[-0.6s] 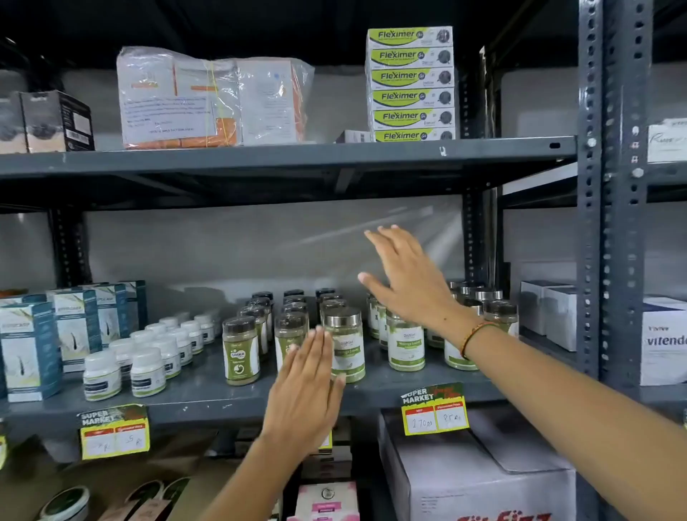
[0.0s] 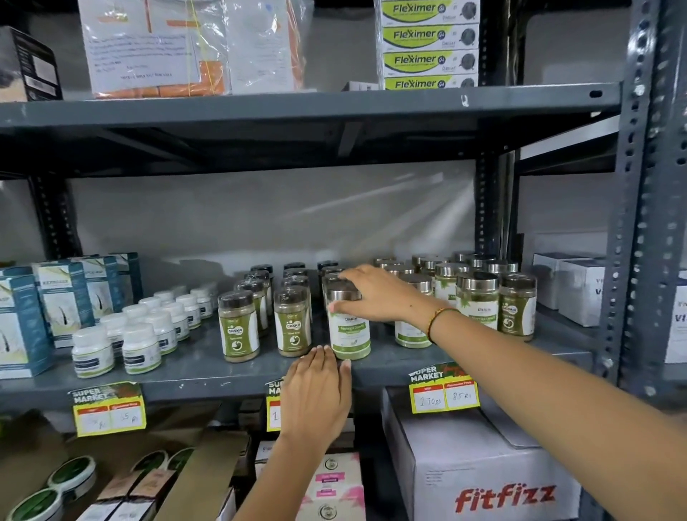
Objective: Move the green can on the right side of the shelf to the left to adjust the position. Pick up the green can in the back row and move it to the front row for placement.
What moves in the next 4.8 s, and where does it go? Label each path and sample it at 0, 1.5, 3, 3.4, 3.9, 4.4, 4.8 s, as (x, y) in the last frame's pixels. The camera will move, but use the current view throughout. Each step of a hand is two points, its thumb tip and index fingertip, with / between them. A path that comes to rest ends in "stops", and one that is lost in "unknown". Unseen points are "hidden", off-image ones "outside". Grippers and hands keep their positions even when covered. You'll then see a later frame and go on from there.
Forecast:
silver-lidded jar with white and green label: (349, 322) (564, 310) stops
dark-lidded jar with olive green label: (517, 307) (517, 307) (517, 307) (519, 306) (517, 266) (431, 219) (352, 294)
left hand: (345, 362)/(330, 347) (342, 369)/(328, 364) stops
right hand: (330, 306)/(340, 275) (522, 293)/(544, 265) (502, 275)/(506, 265) (502, 287)/(505, 278) (507, 251)/(508, 234) (425, 196)/(427, 179) (345, 272)/(340, 259)

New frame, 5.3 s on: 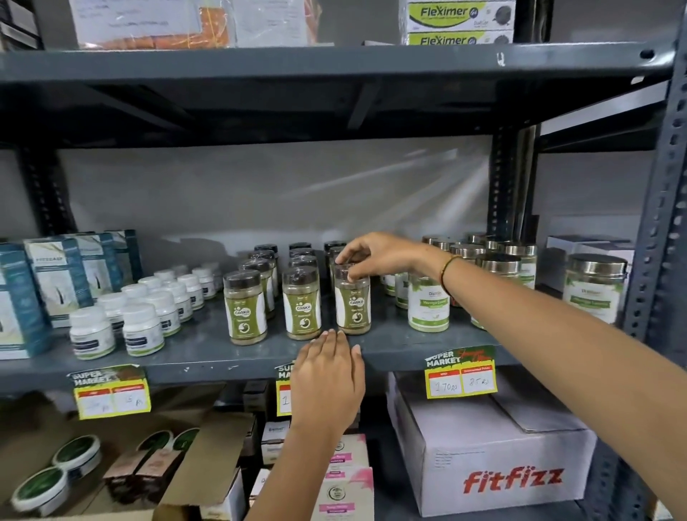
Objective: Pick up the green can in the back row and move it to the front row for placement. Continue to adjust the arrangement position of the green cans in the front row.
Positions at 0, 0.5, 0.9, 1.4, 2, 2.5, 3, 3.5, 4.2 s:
silver-lidded jar with white and green label: (593, 291) (593, 291) (593, 291) (605, 301) (589, 296) (568, 294) stops
right hand: (345, 273)/(336, 264) (352, 265)/(349, 241) (427, 239)/(424, 223) (544, 257)/(572, 252) (557, 266)/(575, 258) (536, 273)/(540, 258) (503, 236)/(512, 237) (477, 275)/(483, 258) (410, 222)/(416, 203)

